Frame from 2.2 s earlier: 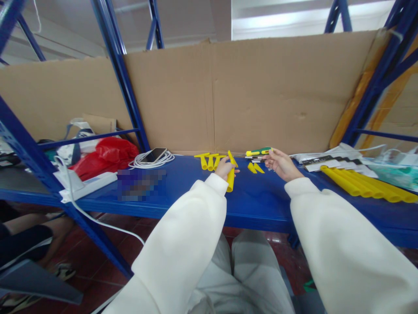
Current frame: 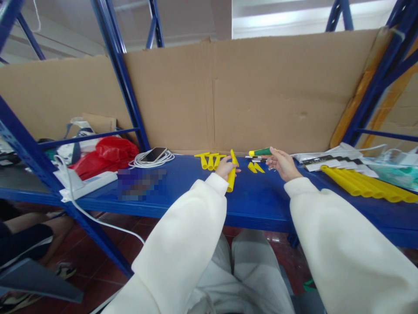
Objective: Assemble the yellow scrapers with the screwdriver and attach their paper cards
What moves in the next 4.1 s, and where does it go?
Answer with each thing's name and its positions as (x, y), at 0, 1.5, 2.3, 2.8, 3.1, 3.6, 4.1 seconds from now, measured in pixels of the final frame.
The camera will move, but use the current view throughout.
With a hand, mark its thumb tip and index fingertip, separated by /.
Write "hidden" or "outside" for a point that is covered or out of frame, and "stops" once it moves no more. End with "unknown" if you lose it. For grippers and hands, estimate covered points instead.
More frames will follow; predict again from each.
right hand: (266, 145)/(269, 152) (271, 142)/(272, 153) (272, 149)/(273, 158) (272, 152)/(273, 160) stops

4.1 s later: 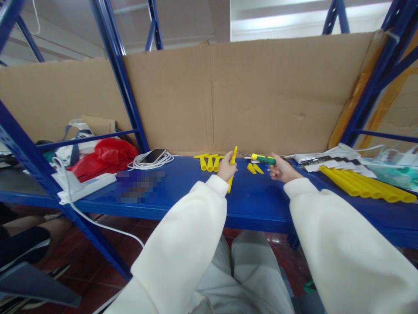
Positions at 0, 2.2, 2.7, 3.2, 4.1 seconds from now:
green and yellow screwdriver: (261, 159) (252, 174) stops
black and white paper card: hidden (279, 161) (279, 161) (280, 161) (283, 147)
right hand: (271, 153)/(273, 163) (254, 166)/(262, 177) (277, 167)/(280, 165) (273, 165)/(276, 161) (288, 151)/(290, 145)

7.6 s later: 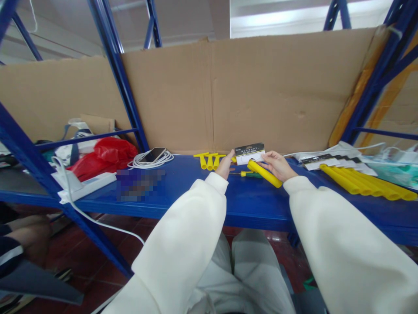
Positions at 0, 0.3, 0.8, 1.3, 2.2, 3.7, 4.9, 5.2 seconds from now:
yellow scraper: (263, 172) (264, 172) (263, 173) (259, 174) (257, 178) (265, 178) (335, 179) (337, 180)
black and white paper card: (250, 154) (251, 153) (246, 156) (242, 155) (240, 157) (244, 158) (307, 161) (307, 161)
left hand: (236, 148)/(238, 153) (244, 154)/(243, 155) (241, 160)/(240, 158) (237, 159)/(236, 155) (232, 159)/(229, 150) (242, 161)/(236, 149) (245, 161)/(242, 152) (244, 163)/(244, 159)
right hand: (259, 155)/(266, 157) (259, 154)/(266, 156) (257, 156)/(260, 155) (251, 166)/(250, 158) (250, 171)/(246, 163) (246, 171)/(242, 164) (312, 167)/(309, 165) (312, 167)/(309, 165)

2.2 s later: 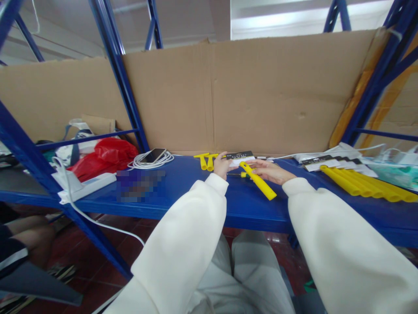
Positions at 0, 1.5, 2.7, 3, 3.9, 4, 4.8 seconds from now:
yellow scraper: (257, 180) (265, 180) (335, 180) (337, 182) (328, 179) stops
black and white paper card: (240, 159) (244, 159) (308, 163) stops
yellow scraper: (216, 161) (216, 161) (216, 161) (216, 161) (217, 160) (217, 160) (226, 163)
left hand: (232, 160)/(229, 151) (242, 162)/(236, 150) (245, 162)/(242, 153) (244, 164)/(244, 160) (226, 172)/(224, 168) (225, 172)/(225, 168) (229, 166)/(224, 160)
right hand: (250, 172)/(246, 164) (246, 172)/(242, 165) (312, 169)/(310, 166) (312, 169)/(310, 166) (288, 163)/(283, 162) (287, 164)/(282, 163) (285, 165)/(279, 164)

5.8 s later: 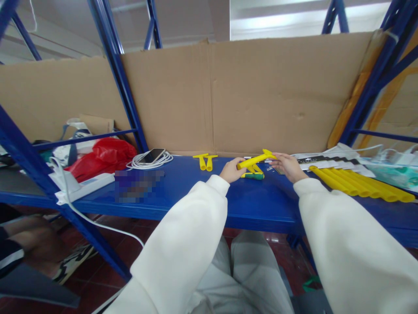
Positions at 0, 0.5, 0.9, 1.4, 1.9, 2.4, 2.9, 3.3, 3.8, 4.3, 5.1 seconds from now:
yellow scraper: (255, 160) (249, 162) (245, 163) (243, 166) (241, 166) (242, 166) (243, 168) stops
metal scraper blade: hidden hidden hidden hidden (277, 168) (277, 165) (255, 159) (248, 164) stops
left hand: (244, 169)/(247, 162) (238, 173)/(241, 168) (238, 170)/(241, 166) (242, 170)/(241, 166) (240, 170)/(238, 168) (241, 171)/(239, 168) (241, 172)/(239, 169) (241, 171)/(240, 168) (242, 171)/(240, 163) (243, 173)/(244, 163) (243, 172)/(244, 163)
right hand: (272, 154)/(270, 154) (261, 162)/(259, 156) (254, 166)/(249, 163) (264, 161)/(259, 159) (275, 170)/(283, 171) (273, 163)/(280, 168) (262, 161)/(262, 164) (254, 167)/(258, 170) (252, 172)/(255, 169) (253, 169)/(255, 171) (252, 169)/(257, 169)

